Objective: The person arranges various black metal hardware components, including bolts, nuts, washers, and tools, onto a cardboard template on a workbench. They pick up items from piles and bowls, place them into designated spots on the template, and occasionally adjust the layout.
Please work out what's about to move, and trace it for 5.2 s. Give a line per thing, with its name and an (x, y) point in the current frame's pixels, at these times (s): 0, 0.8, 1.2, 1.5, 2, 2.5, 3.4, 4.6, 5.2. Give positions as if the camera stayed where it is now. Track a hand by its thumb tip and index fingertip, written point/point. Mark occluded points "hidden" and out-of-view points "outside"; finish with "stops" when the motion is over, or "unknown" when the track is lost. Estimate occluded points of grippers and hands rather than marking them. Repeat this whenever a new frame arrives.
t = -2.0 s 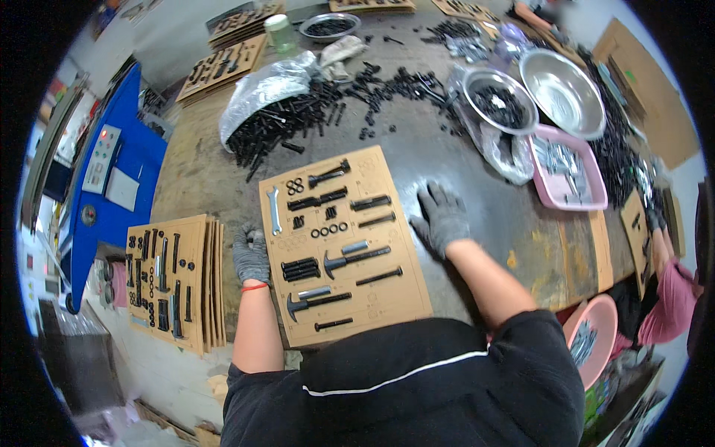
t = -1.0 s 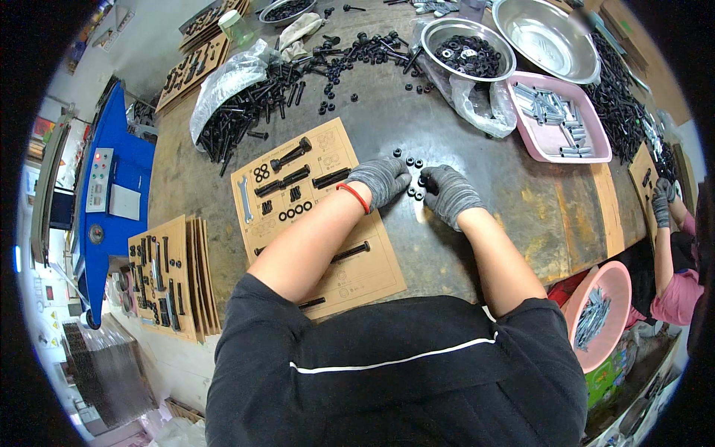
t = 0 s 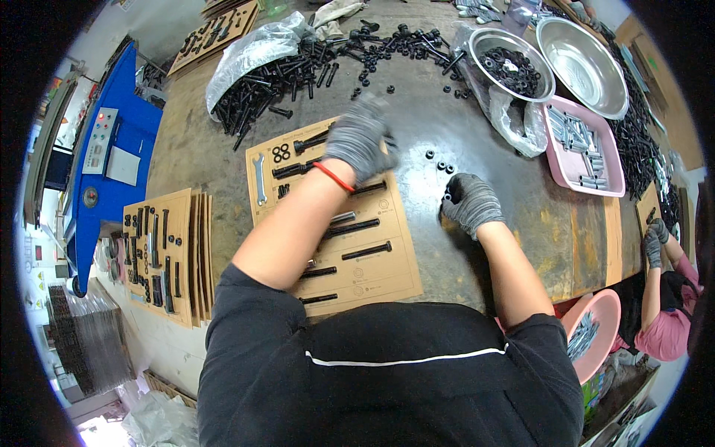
bunch of six black nuts: (409, 167) (355, 127) stops
bunch of four black nuts: (440, 164) (440, 164) (434, 159) (428, 157) (417, 153) (404, 149) (275, 210) stops
left hand: (392, 156)/(386, 141) (370, 141)/(362, 109) (431, 166)/(429, 146) (388, 114)/(379, 97) (400, 131)/(400, 122) (399, 158)/(399, 147) (278, 219)/(275, 207) (262, 203)/(257, 195) (244, 200)/(239, 193)
right hand: (445, 201)/(453, 189) (430, 132)/(434, 114) (441, 175)/(445, 159) (445, 170)/(446, 163) (442, 171)/(443, 164) (443, 181)/(447, 171) (296, 204)/(290, 201) (376, 86)/(376, 81) (377, 126)/(373, 115)

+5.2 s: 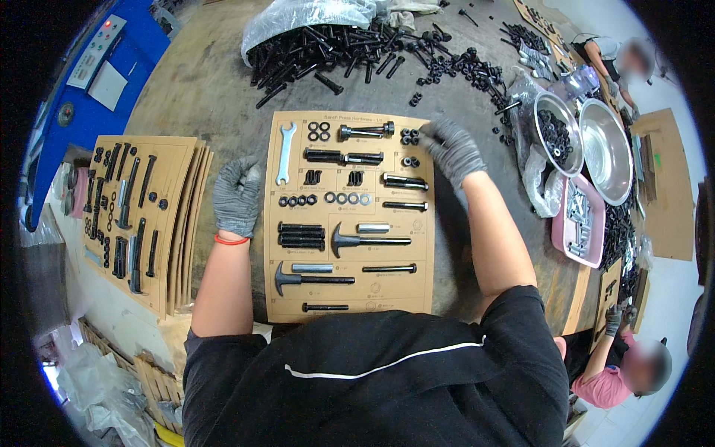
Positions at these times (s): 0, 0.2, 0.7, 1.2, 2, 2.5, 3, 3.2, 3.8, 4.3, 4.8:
large black nut: hidden hidden hidden hidden hidden (430, 228) (418, 223) (419, 222) (416, 232) stops
large black nut: hidden hidden hidden hidden hidden hidden hidden hidden hidden (373, 298) (239, 243)
right hand: (425, 141)/(424, 128) (442, 98)/(447, 83) (440, 82)/(446, 72) (454, 102)/(456, 94) (453, 249)/(459, 231) (432, 230)/(434, 220) (420, 225)/(420, 214) (425, 228)/(429, 216) (379, 289)/(381, 275) (373, 309)/(378, 292) (433, 140)/(438, 128)

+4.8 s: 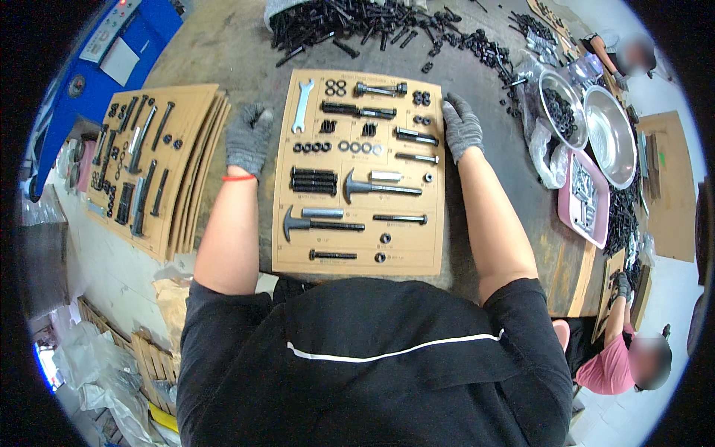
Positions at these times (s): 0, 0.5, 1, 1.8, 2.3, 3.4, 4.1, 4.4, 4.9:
cardboard template with hardware: (360, 170) (355, 170) (353, 177) (341, 189) (340, 184) (337, 191) (346, 176) (324, 171) (329, 174)
left hand: (271, 115)/(267, 111) (261, 137)/(257, 128) (308, 280)/(303, 285) (241, 268)/(254, 243) (261, 264)/(278, 249) (273, 262)/(288, 248) (278, 254)/(289, 226) (239, 268)/(245, 221) (245, 251)/(242, 226)
right hand: (444, 106)/(448, 97) (446, 97)/(448, 95) (470, 144)/(475, 140) (436, 260)/(447, 242) (429, 124)/(424, 106) (425, 116)/(422, 106) (445, 92)/(444, 90) (451, 57)/(450, 53) (408, 70)/(406, 67)

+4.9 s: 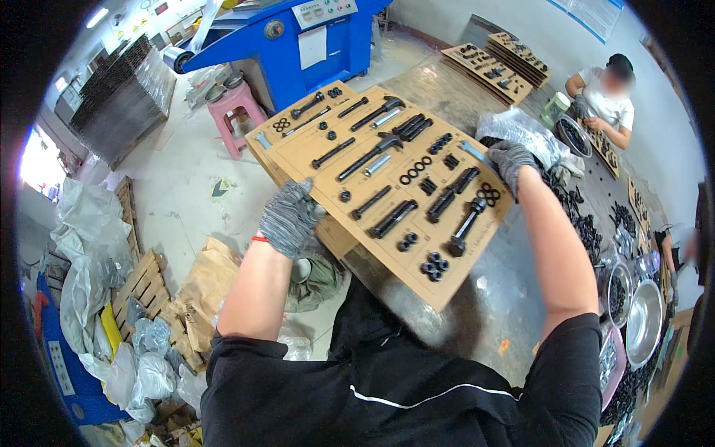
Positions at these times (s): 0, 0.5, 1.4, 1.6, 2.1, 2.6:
left hand: (308, 179)/(317, 170) (295, 175)/(300, 167) (439, 293)/(436, 283) (507, 337)/(511, 329) (529, 394)/(527, 390) (532, 395)/(531, 392)
right hand: (488, 152)/(488, 152) (462, 156)/(461, 155) (547, 276)/(547, 266) (571, 315)/(578, 305) outside outside

